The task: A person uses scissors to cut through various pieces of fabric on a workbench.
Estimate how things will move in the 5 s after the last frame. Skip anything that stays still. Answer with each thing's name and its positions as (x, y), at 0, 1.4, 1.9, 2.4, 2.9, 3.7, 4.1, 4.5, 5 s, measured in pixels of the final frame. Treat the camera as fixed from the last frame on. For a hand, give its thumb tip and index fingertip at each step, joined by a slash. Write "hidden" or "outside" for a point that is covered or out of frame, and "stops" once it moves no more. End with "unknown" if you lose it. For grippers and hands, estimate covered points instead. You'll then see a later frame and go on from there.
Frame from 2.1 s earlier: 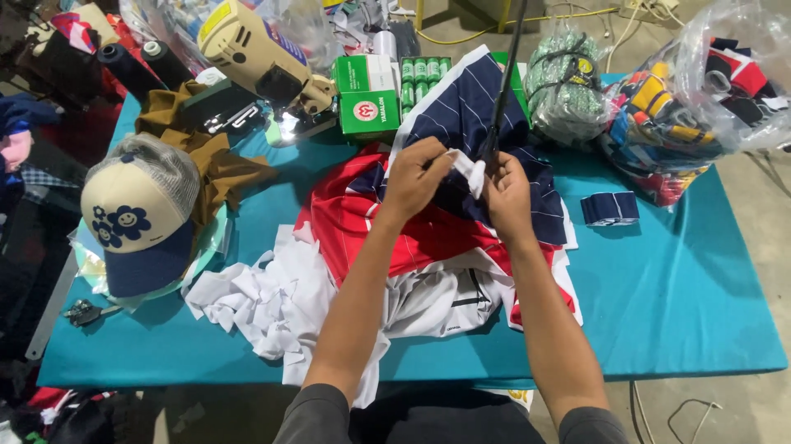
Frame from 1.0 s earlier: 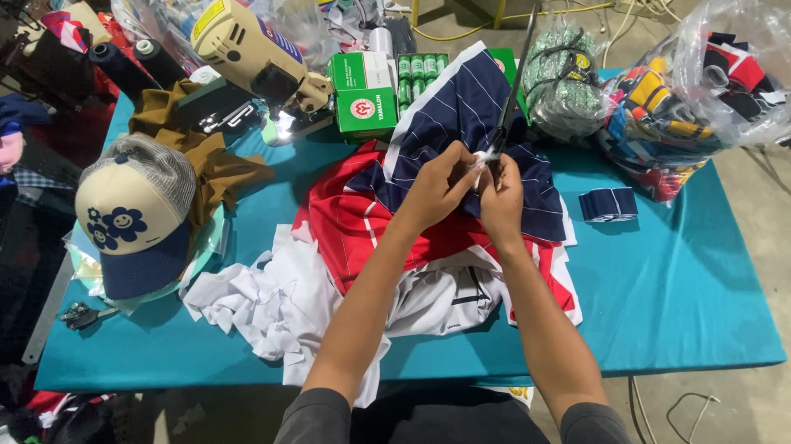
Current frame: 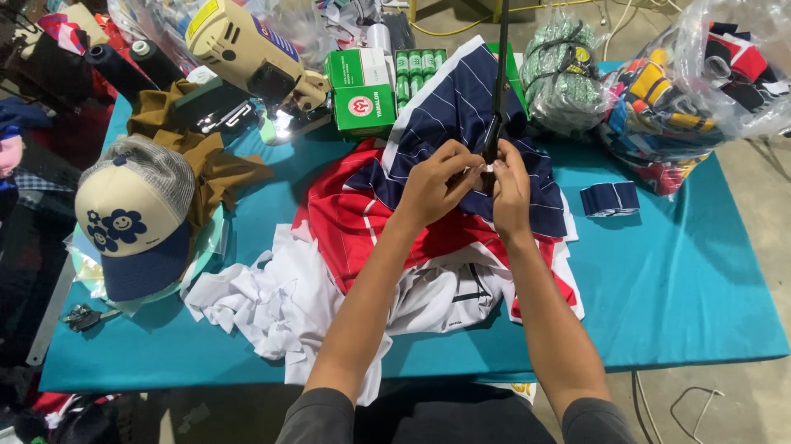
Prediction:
large black scissors with white-wrapped handle: (497, 109) (519, 107) (485, 148) (476, 209) (462, 240) (448, 182) (438, 187) (434, 191) (431, 190)
left hand: (478, 167)/(481, 156) (406, 134)/(384, 148) (406, 137)/(399, 162) (404, 128)/(386, 102) (411, 126)/(388, 90) (416, 127)/(394, 97) (379, 114)/(402, 136) (380, 117)/(388, 120) (376, 122)/(385, 111)
right hand: (500, 165)/(495, 142) (489, 155)/(497, 149) (493, 199)/(482, 195) (535, 252)/(493, 252) (477, 286)/(469, 298) (450, 239)/(448, 237) (447, 246)/(447, 241) (443, 254)/(439, 236) (450, 258)/(439, 230)

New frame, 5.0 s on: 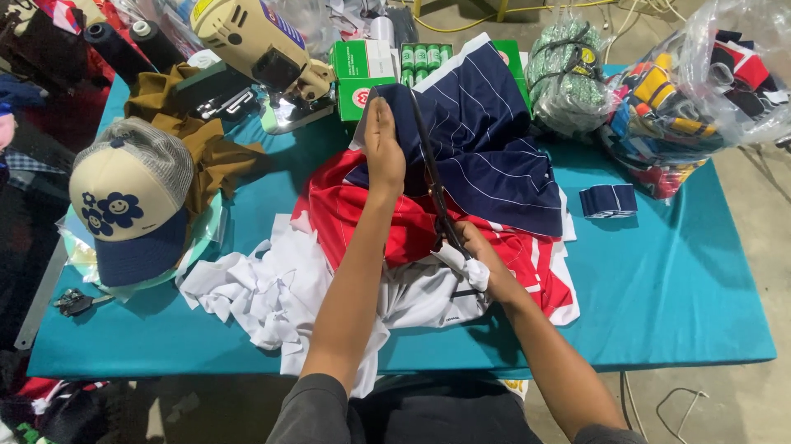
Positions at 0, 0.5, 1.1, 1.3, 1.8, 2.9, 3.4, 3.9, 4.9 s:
left hand: (382, 114)/(391, 103) (371, 108)/(389, 112) (366, 122)/(376, 105) (367, 121)/(375, 103) (361, 122)/(375, 107) (360, 120)/(368, 105) (361, 121)/(371, 108) (385, 123)/(403, 115) (389, 120)/(408, 120)
right hand: (451, 253)/(440, 226) (453, 255)/(441, 233) (447, 258)/(439, 245) (445, 258)/(439, 243) (446, 258)/(440, 239) (442, 259)/(441, 240) (439, 259)/(438, 241) (448, 258)/(449, 242) (446, 253)/(445, 234)

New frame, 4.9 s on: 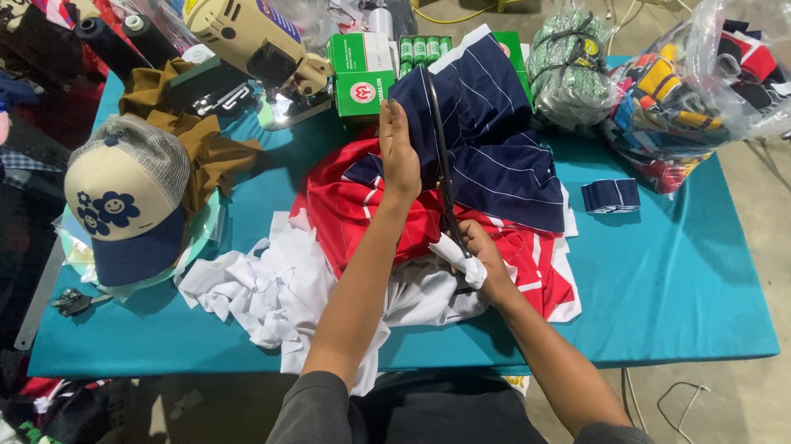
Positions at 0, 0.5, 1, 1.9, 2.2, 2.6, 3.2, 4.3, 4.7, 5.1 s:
large black scissors with white-wrapped handle: (445, 178) (445, 178) (458, 219) (486, 221) (488, 235) (481, 245) (452, 184) (438, 189) stops
left hand: (387, 115)/(406, 114) (389, 117)/(408, 112) (363, 128)/(380, 122) (408, 124)/(406, 136) (387, 101)/(395, 91) (395, 111)/(392, 98) (421, 125)/(428, 119) (369, 107)/(396, 127) (366, 103)/(395, 122) (361, 97)/(392, 117)
right hand: (446, 250)/(445, 231) (445, 251)/(447, 233) (499, 290)/(479, 264) (507, 289)/(494, 273) (510, 301)/(495, 290) (505, 320)/(495, 309) (460, 252)/(457, 241) (442, 254)/(445, 245) (452, 263)/(449, 234) (453, 258)/(450, 235)

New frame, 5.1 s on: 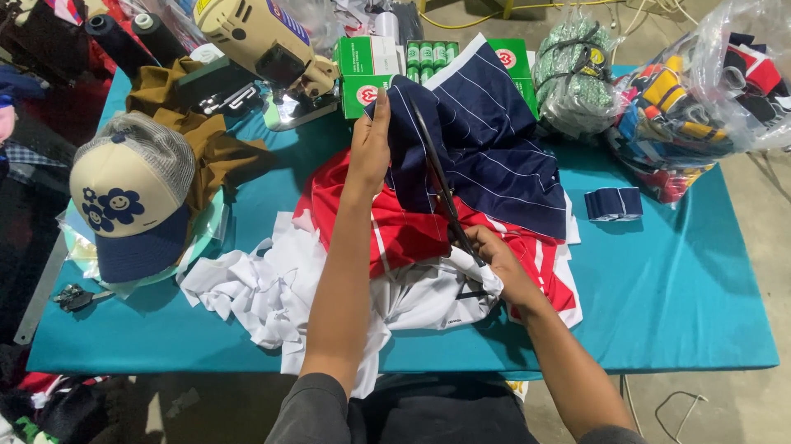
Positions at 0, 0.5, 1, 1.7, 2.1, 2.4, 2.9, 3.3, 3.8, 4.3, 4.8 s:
large black scissors with white-wrapped handle: (445, 194) (446, 194) (453, 189) (457, 183) (457, 183) (459, 184) (461, 202) (495, 188) (456, 212) (460, 188) (469, 179)
navy fabric with white pinstripes: (471, 139) (471, 139) (475, 139) (480, 137) (479, 137) (480, 138) (471, 135) (465, 138) (471, 138) (483, 136) (489, 136)
left hand: (370, 99)/(400, 120) (367, 89)/(400, 112) (401, 120)/(424, 137) (408, 124)/(430, 141) (410, 126)/(430, 143) (411, 128)/(431, 145) (357, 110)/(378, 108) (357, 106)/(378, 108) (369, 103)/(386, 113) (410, 123)/(416, 109) (428, 125)/(436, 113)
right hand: (456, 261)/(454, 238) (454, 259)/(452, 237) (462, 259)/(461, 243) (461, 246)/(463, 239) (461, 253)/(466, 236) (466, 246)/(471, 233) (480, 254)/(475, 244) (512, 257)/(507, 244) (480, 267)/(476, 268) (468, 259)/(463, 245) (466, 264)/(462, 250)

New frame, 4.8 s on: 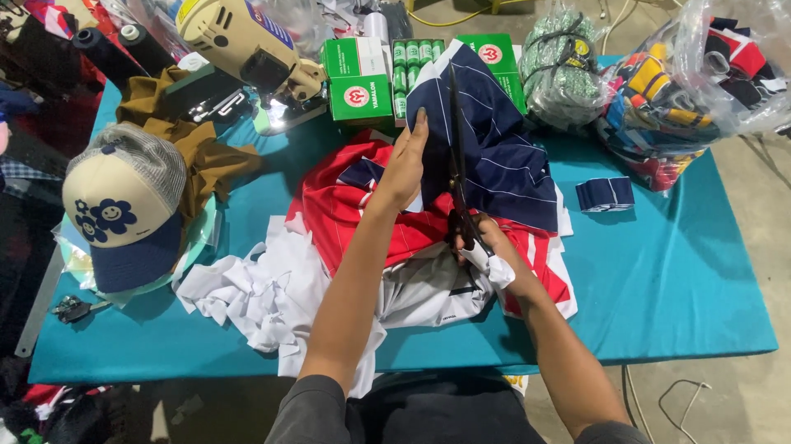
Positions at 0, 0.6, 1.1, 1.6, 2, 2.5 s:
large black scissors with white-wrapped handle: (457, 176) (455, 173) (458, 171) (459, 171) (465, 172) (474, 169)
left hand: (415, 125)/(424, 112) (416, 127)/(424, 113) (417, 130)/(428, 117) (423, 129)/(430, 117) (422, 134)/(438, 127) (441, 141)/(450, 133)
right hand: (457, 261)/(454, 247) (455, 241)/(453, 224) (456, 243)/(454, 226) (460, 241)/(457, 229) (465, 250)/(460, 228) (469, 238)/(467, 226)

